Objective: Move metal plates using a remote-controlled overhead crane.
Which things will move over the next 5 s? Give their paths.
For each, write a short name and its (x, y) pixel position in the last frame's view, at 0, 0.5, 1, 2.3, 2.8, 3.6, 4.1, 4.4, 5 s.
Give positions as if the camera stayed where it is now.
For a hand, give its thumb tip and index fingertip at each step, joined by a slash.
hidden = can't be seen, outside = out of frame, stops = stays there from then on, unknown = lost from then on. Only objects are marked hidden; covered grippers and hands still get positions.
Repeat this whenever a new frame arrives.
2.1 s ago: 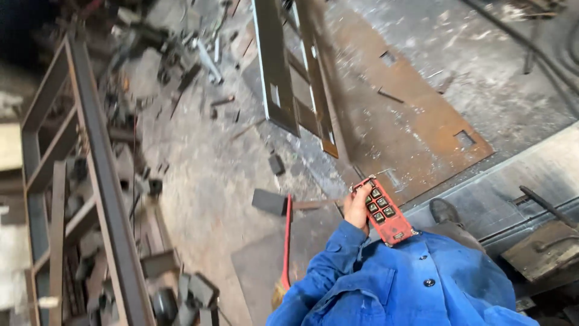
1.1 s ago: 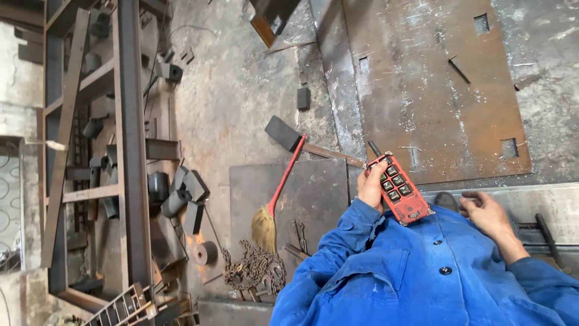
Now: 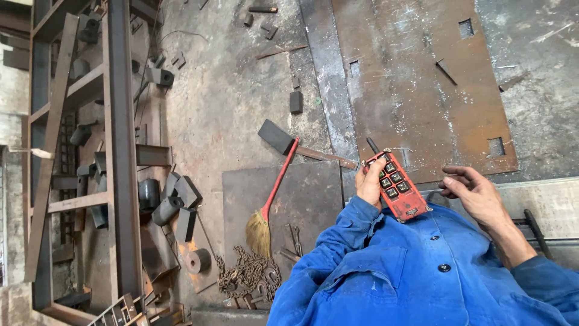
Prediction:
red crane remote control: (395, 187) (402, 188) (406, 192) (391, 208) (392, 206) (391, 199) (390, 198) (388, 189) (390, 172)
left hand: (380, 161)/(384, 157) (389, 160)/(393, 158) (395, 164)/(398, 162) (388, 182)/(389, 181) (389, 180)/(390, 179) (388, 174)/(388, 173) (387, 173)/(386, 172) (386, 166)/(384, 164) (388, 149)/(390, 143)
right hand: (449, 180)/(444, 171) (416, 199)/(414, 176) (419, 202)/(418, 181) (395, 218)/(405, 199) (397, 216)/(408, 197) (397, 208)/(406, 193) (396, 207)/(404, 191) (393, 201)/(403, 182) (390, 190)/(410, 167)

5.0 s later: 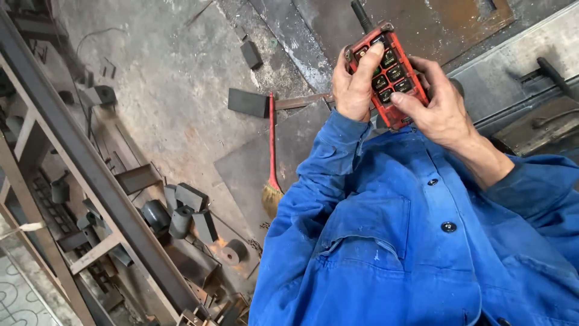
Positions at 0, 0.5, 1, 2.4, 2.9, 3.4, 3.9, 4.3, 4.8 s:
red crane remote control: (386, 77) (401, 96) (402, 110) (484, 67) outside outside outside outside hidden
left hand: (375, 49)/(373, 42) (397, 72)/(392, 64) (395, 82)/(393, 80) (490, 56)/(492, 56) outside outside outside outside unknown
right hand: (396, 98)/(408, 60) (399, 103)/(410, 87) (400, 111)/(405, 97) (486, 69)/(480, 64) outside outside outside outside unknown

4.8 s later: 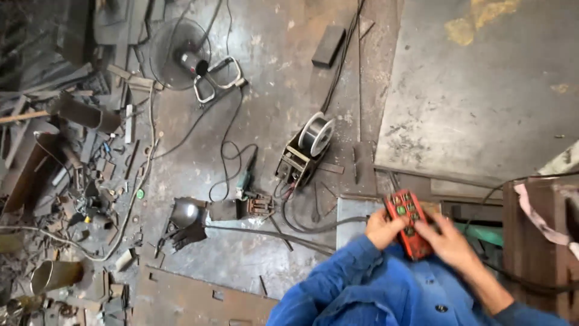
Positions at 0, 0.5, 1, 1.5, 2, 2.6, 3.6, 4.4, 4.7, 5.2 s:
red crane remote control: (409, 224) (432, 144) outside outside outside outside outside outside outside outside
left hand: (405, 219)/(405, 210) (428, 137)/(427, 138) outside outside outside outside outside outside outside outside
right hand: (417, 230)/(419, 218) (458, 146)/(455, 144) (496, 12)/(492, 22) outside outside outside outside outside outside outside

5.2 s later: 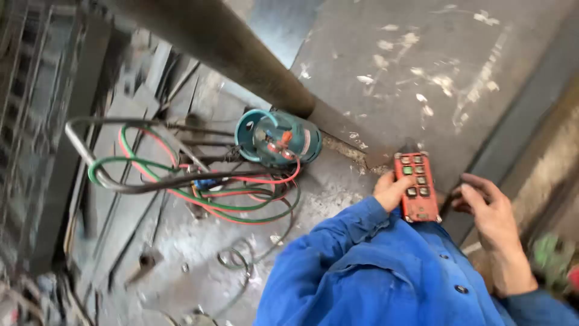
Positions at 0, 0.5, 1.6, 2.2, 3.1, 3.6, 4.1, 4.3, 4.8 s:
red crane remote control: (416, 187) (462, 47) outside outside outside outside stops
left hand: (411, 179)/(415, 175) (456, 38)/(451, 43) outside outside outside outside stops
right hand: (462, 191)/(458, 180) (523, 33)/(515, 36) outside outside outside outside stops

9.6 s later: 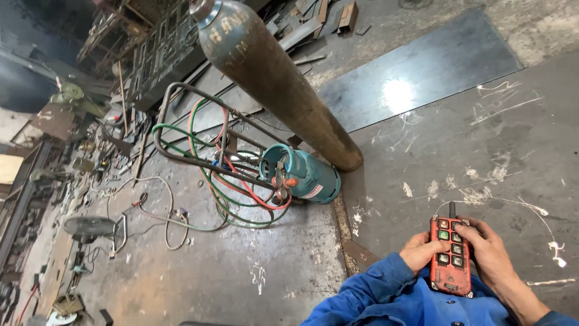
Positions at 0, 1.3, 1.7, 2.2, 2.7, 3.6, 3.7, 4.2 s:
red crane remote control: (451, 255) (501, 259) (512, 252) (556, 203) (554, 160) outside outside outside
left hand: (446, 244)/(452, 240) (497, 247)/(501, 242) (509, 237)/(516, 235) (558, 193)/(566, 196) (554, 148)/(562, 150) outside outside outside
right hand: (461, 227)/(457, 219) (519, 230)/(511, 222) (539, 225)/(529, 221) outside outside outside outside outside

